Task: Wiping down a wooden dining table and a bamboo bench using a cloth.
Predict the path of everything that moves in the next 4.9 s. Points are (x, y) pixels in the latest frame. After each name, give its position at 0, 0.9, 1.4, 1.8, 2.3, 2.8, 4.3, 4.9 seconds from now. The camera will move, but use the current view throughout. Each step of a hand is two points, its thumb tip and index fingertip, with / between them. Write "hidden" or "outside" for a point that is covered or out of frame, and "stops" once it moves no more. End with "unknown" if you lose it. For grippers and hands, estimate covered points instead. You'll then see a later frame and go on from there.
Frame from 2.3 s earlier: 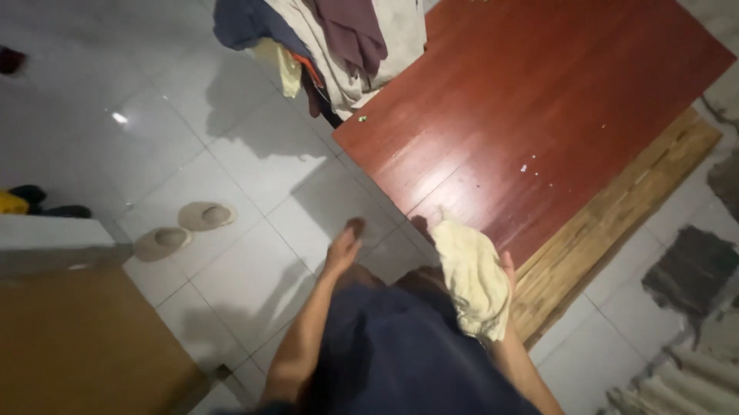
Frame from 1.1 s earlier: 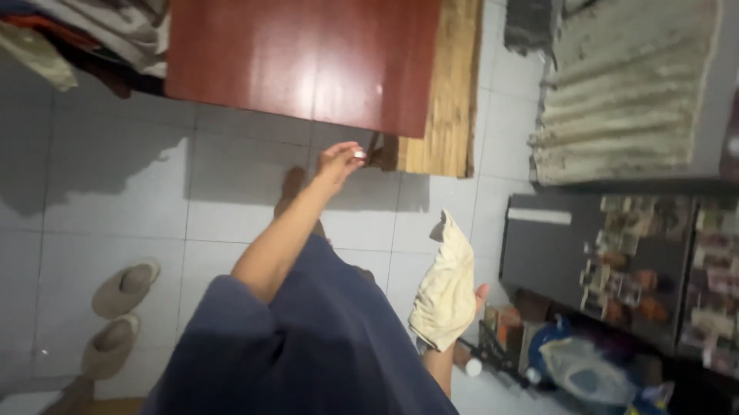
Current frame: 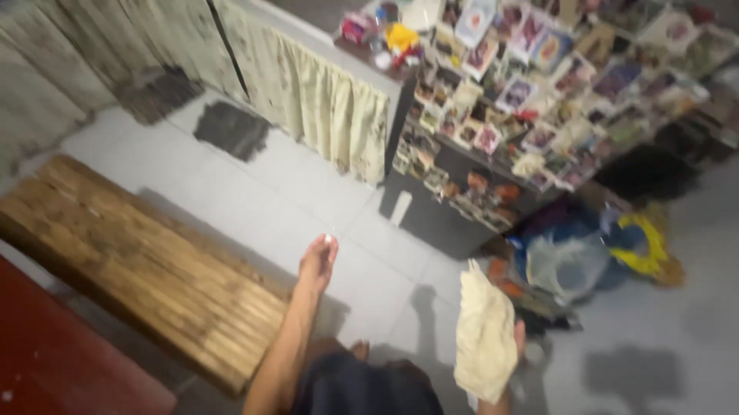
pale yellow cloth: (485, 334) (363, 114) (255, 64) (233, 31) outside outside outside (111, 14)
small white scrap: (328, 239) (271, 213) (175, 131) (149, 90) outside hidden hidden hidden
left hand: (323, 243)/(323, 235) (268, 247)/(266, 245) (179, 174)/(181, 175) (162, 139)/(164, 140) (137, 47)/(139, 53) outside (177, 77)/(179, 80) (239, 137)/(248, 141)
right hand: (509, 309)/(476, 287) (366, 90)/(343, 95) (257, 40)/(233, 50) (230, 6)/(209, 15) outside outside outside (87, 4)/(84, 21)

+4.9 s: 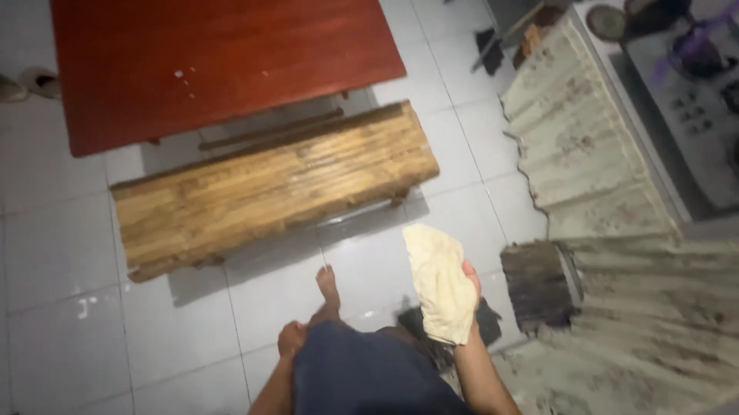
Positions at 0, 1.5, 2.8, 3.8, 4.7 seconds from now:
pale yellow cloth: (442, 282) (515, 179) (569, 276) outside outside
left hand: (308, 319)/(303, 326) (401, 73)/(401, 66) (506, 191)/(506, 195) outside outside
right hand: (469, 264)/(440, 246) (539, 169)/(511, 159) (625, 326)/(632, 296) outside outside

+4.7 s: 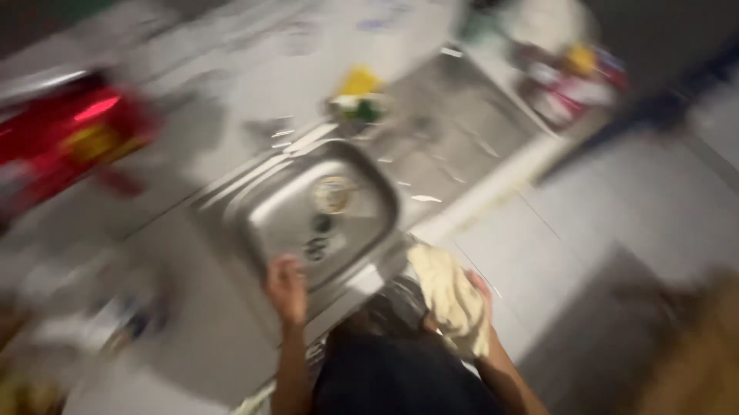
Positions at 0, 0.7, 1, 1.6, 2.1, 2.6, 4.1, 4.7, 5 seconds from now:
pale yellow cloth: (450, 296) outside outside outside outside outside outside outside outside
left hand: (286, 263)/(290, 262) (460, 306)/(458, 305) (484, 314)/(479, 314) (543, 292)/(538, 290) (666, 300)/(654, 297) (699, 344)/(690, 342) outside outside outside
right hand: (473, 272)/(441, 265) outside/(661, 395) outside outside outside outside outside outside outside

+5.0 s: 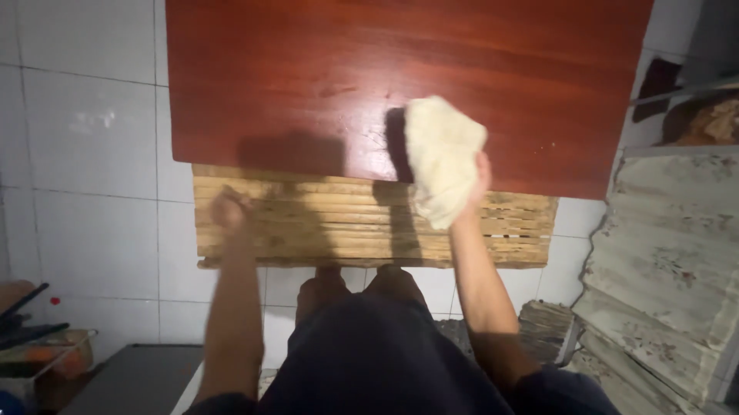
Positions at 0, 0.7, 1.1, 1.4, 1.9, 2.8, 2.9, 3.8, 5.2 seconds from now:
pale yellow cloth: (442, 158) (607, 257) (630, 292) (631, 273) (602, 176) (604, 228) (604, 229) (512, 220) outside
left hand: (264, 192)/(262, 192) (447, 204)/(443, 184) (467, 170)/(447, 133) (456, 191)/(442, 153) (429, 219)/(426, 194) (438, 187)/(437, 187) (436, 188)/(437, 188) (356, 264)/(358, 260) outside
right hand: (480, 155)/(454, 137) (642, 276)/(636, 242) (665, 313)/(662, 279) (667, 293)/(660, 256) (639, 191)/(629, 156) (641, 246)/(629, 208) (643, 247)/(629, 209) (559, 223)/(529, 186) outside

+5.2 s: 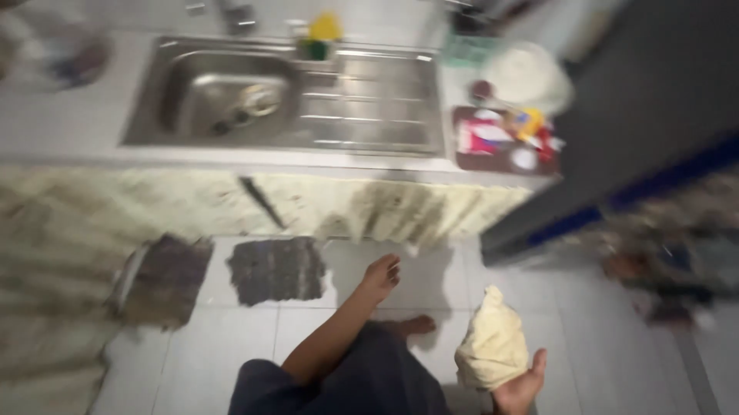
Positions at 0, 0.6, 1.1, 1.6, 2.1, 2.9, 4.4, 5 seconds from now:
pale yellow cloth: (493, 344) (419, 262) (379, 190) (371, 188) (360, 186) (435, 407) outside outside
left hand: (392, 256)/(395, 255) (185, 195)/(189, 195) (14, 32)/(22, 37) (42, 40)/(43, 49) (201, 154)/(204, 164) (399, 266)/(397, 258) (510, 307)/(500, 315) (527, 363)/(516, 355)
right hand: (543, 349)/(503, 319) (457, 247)/(422, 236) (429, 203)/(400, 194) unknown

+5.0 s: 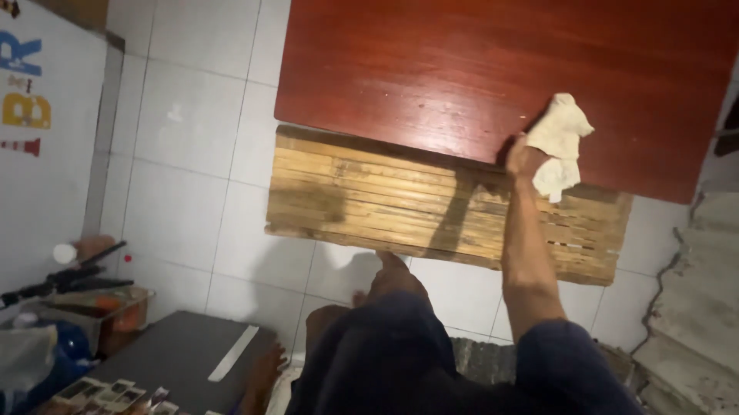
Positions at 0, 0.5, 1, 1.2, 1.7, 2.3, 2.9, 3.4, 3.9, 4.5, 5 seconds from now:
pale yellow cloth: (559, 141) (408, 86) (247, 91) (150, 100) (1, 44) outside outside (244, 157) (341, 108) (436, 10) (332, 2)
right hand: (523, 135)/(545, 122) (367, 101)/(386, 76) (251, 101)/(258, 89) (186, 85)/(163, 69) (66, 9)/(29, 15) outside outside (226, 126)/(249, 133) (340, 71)/(351, 93) outside/(428, 1) outside

